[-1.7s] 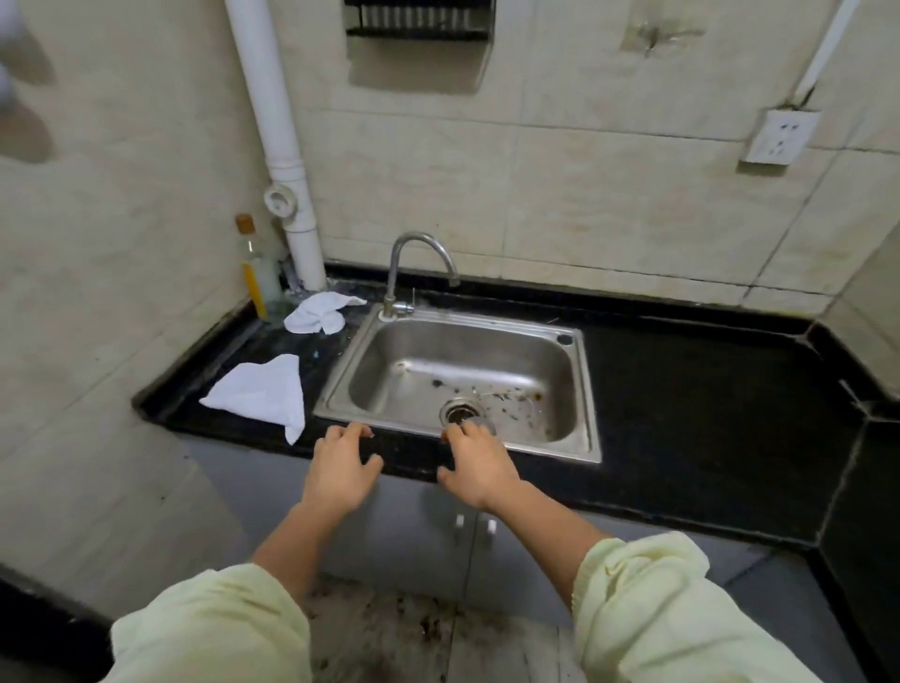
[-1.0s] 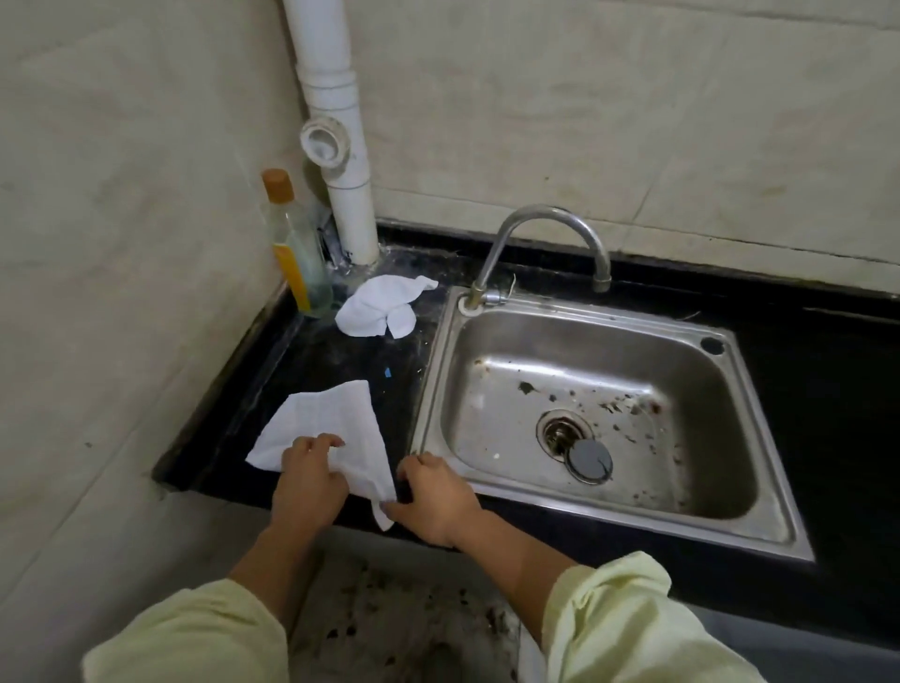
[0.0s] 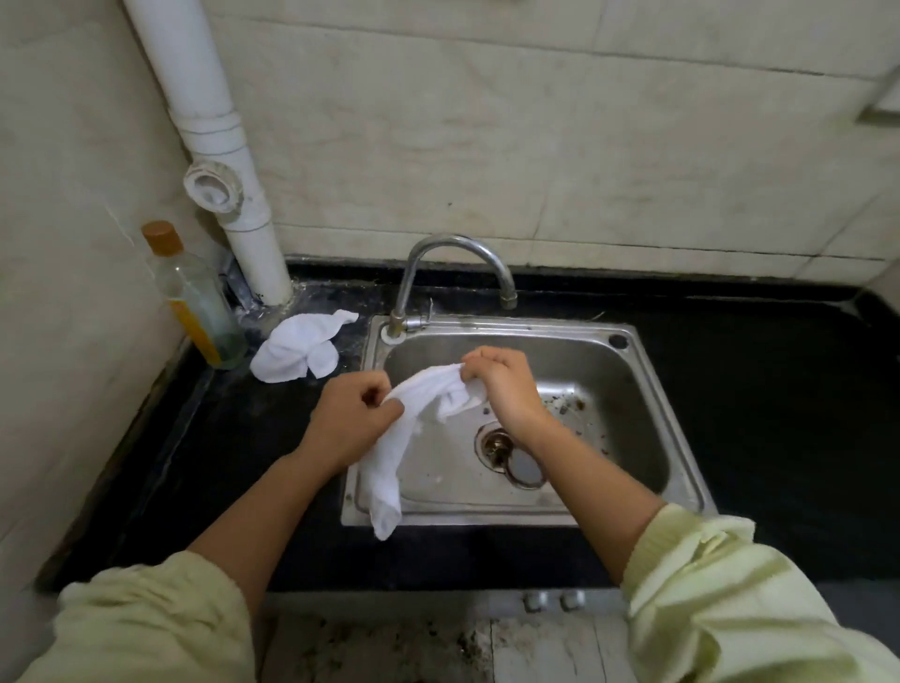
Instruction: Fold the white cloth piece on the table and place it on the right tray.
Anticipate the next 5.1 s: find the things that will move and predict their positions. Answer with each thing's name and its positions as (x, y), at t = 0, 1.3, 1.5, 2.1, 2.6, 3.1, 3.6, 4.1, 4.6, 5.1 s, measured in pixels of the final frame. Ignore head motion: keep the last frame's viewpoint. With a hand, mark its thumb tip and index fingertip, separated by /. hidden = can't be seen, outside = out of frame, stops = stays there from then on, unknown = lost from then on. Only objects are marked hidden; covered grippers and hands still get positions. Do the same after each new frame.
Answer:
white cloth: (411, 415) outside outside outside outside outside outside outside outside outside
left hand: (393, 407)/(374, 418) outside outside outside outside outside/(886, 451) (894, 444)/(880, 445) outside outside/(899, 466) outside/(899, 466)
right hand: (466, 374)/(464, 382) outside outside outside outside outside outside outside outside outside

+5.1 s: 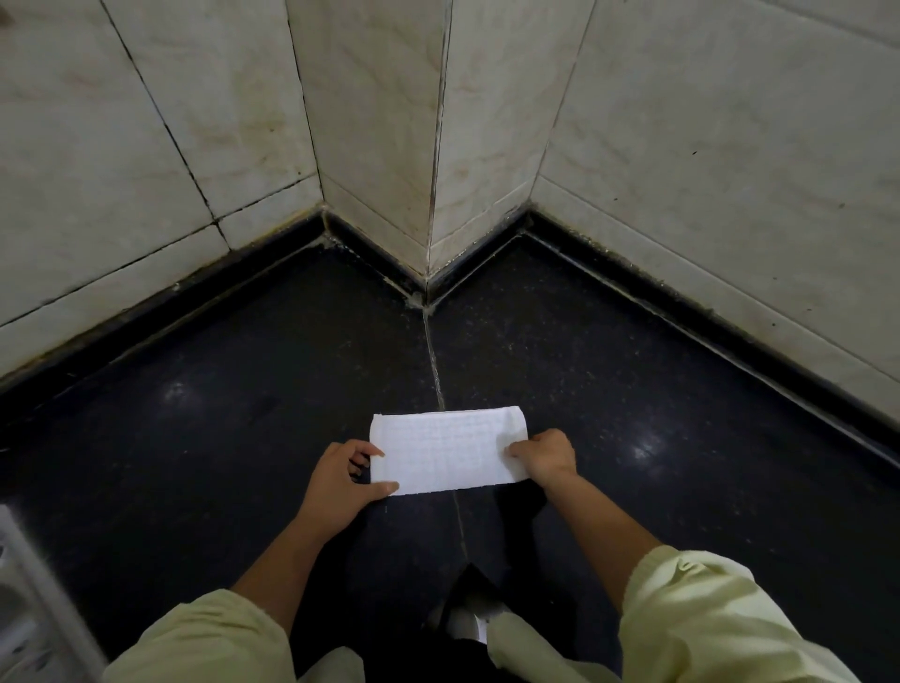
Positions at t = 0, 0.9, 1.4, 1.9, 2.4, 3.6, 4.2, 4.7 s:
white cloth: (449, 451) (409, 452) (406, 451) (405, 452) (411, 452) (500, 466) (746, 554) outside
left hand: (395, 487)/(382, 458) (392, 479)/(382, 452) (368, 459)/(376, 449) (380, 461)/(373, 451) (357, 435)/(358, 455) (478, 470)/(483, 435) (729, 524)/(727, 512) outside
right hand: (508, 450)/(521, 456) (424, 437)/(425, 442) (381, 453)/(389, 459) (433, 455)/(431, 462) (456, 442)/(455, 443) (528, 472)/(518, 452) (795, 570)/(759, 545) outside

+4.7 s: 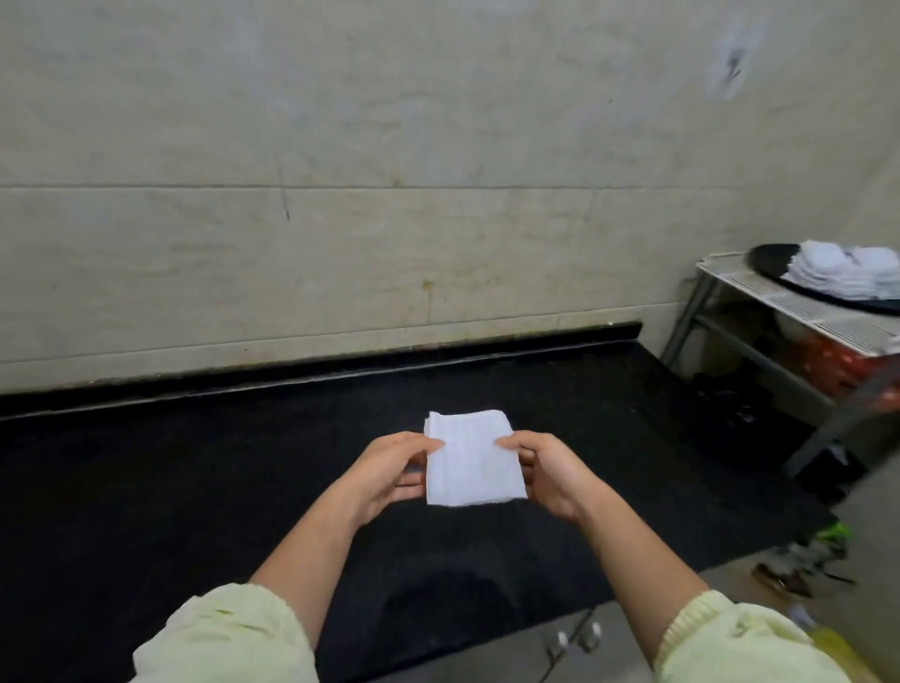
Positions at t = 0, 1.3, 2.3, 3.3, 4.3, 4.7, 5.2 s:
white cloth: (471, 459) (880, 278) (865, 248) (862, 255) hidden hidden hidden
left hand: (444, 445)/(447, 445) (851, 268)/(852, 266) (846, 240)/(848, 239) (815, 242)/(799, 238) (515, 558)/(490, 556) outside unknown
right hand: (500, 445)/(489, 448) outside/(894, 273) (875, 252)/(875, 257) (861, 237)/(855, 235) (553, 520)/(518, 491) outside unknown

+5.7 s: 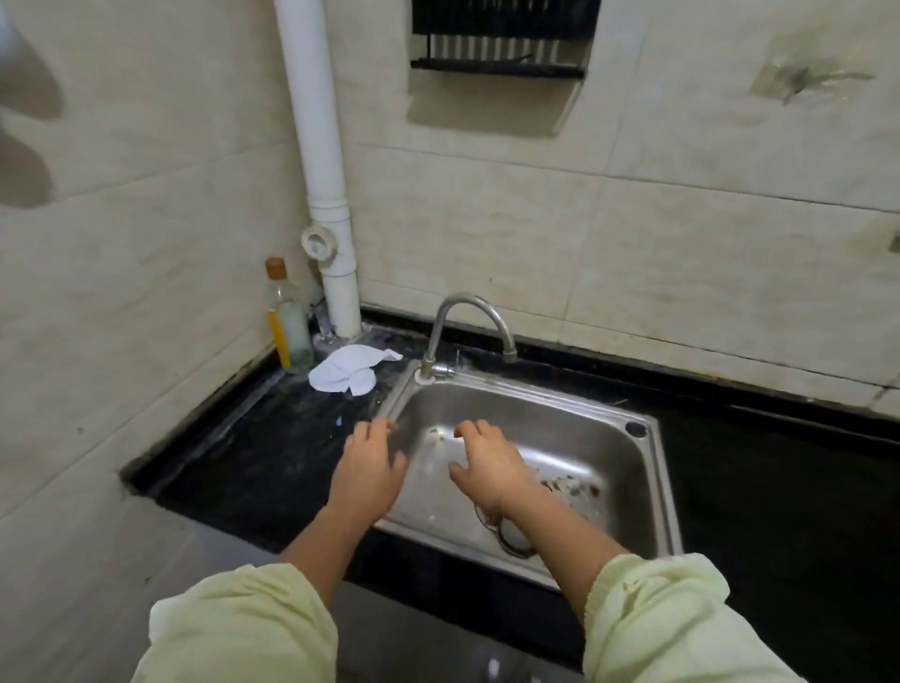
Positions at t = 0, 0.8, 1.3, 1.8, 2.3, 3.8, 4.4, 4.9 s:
white cloth: (349, 369) (347, 355) (343, 350) (434, 357) (762, 513) outside outside outside
left hand: (400, 451)/(392, 427) (354, 367)/(341, 357) (352, 347)/(357, 355) (429, 313)/(425, 328) (757, 428)/(728, 438) outside outside outside
right hand: (450, 459)/(457, 431) (379, 368)/(377, 340) (379, 345)/(376, 350) (463, 321)/(477, 338) (809, 476)/(830, 504) outside outside outside

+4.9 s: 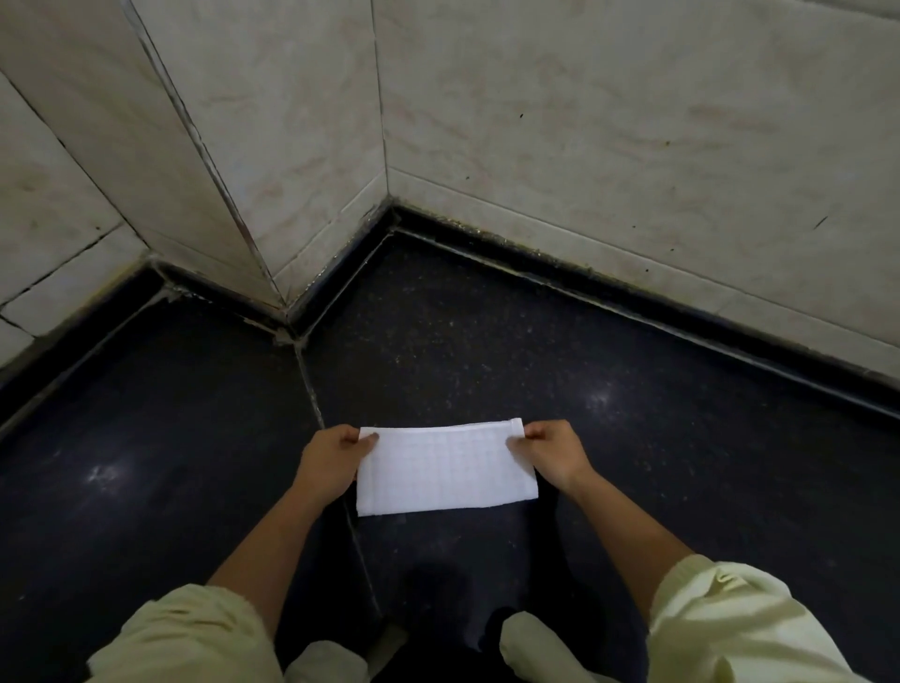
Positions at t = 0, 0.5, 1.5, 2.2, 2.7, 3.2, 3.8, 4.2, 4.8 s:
white cloth: (444, 468) (440, 467) (440, 473) (421, 474) (391, 474) (387, 474) (396, 477) (424, 479) (710, 592)
left hand: (374, 433)/(371, 444) (367, 441)/(353, 436) (379, 502)/(366, 485) (373, 498)/(365, 479) (372, 491)/(364, 478) (365, 469)/(361, 478) (379, 476)/(362, 493) (400, 486)/(403, 475) (661, 577)/(662, 521)
right hand: (515, 441)/(511, 450) (515, 426)/(521, 413) (499, 472)/(531, 456) (477, 445)/(482, 447) (390, 467)/(389, 462) (389, 472)/(377, 478) (433, 473)/(435, 476) (457, 475)/(445, 463) (733, 614)/(728, 563)

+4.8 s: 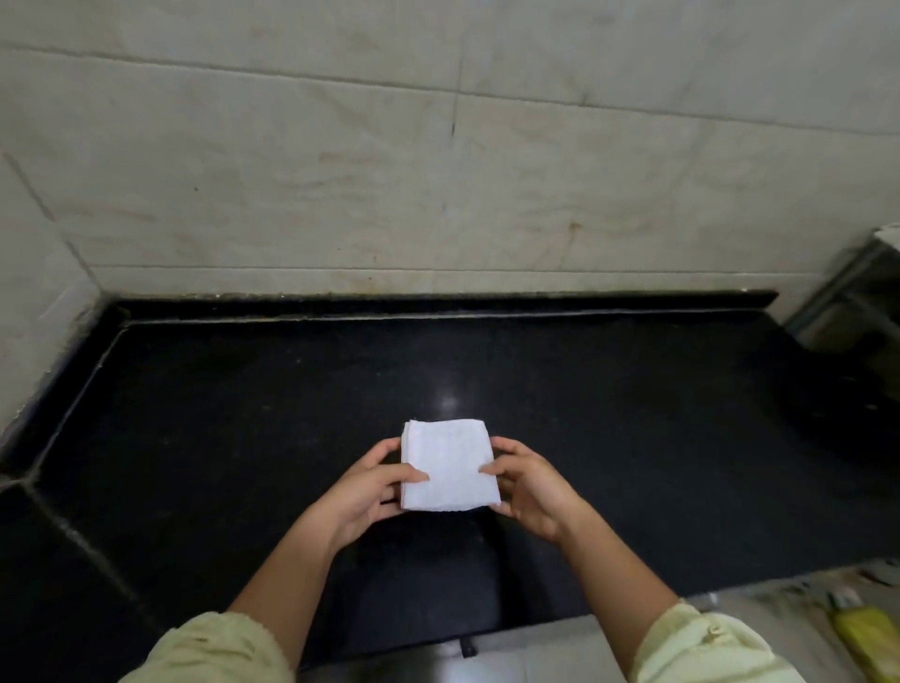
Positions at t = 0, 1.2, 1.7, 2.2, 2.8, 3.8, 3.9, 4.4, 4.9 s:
white cloth: (449, 465) outside outside outside outside outside stops
left hand: (427, 478)/(423, 442) outside outside outside outside outside outside outside outside
right hand: (481, 475)/(474, 446) outside outside outside outside outside outside outside outside

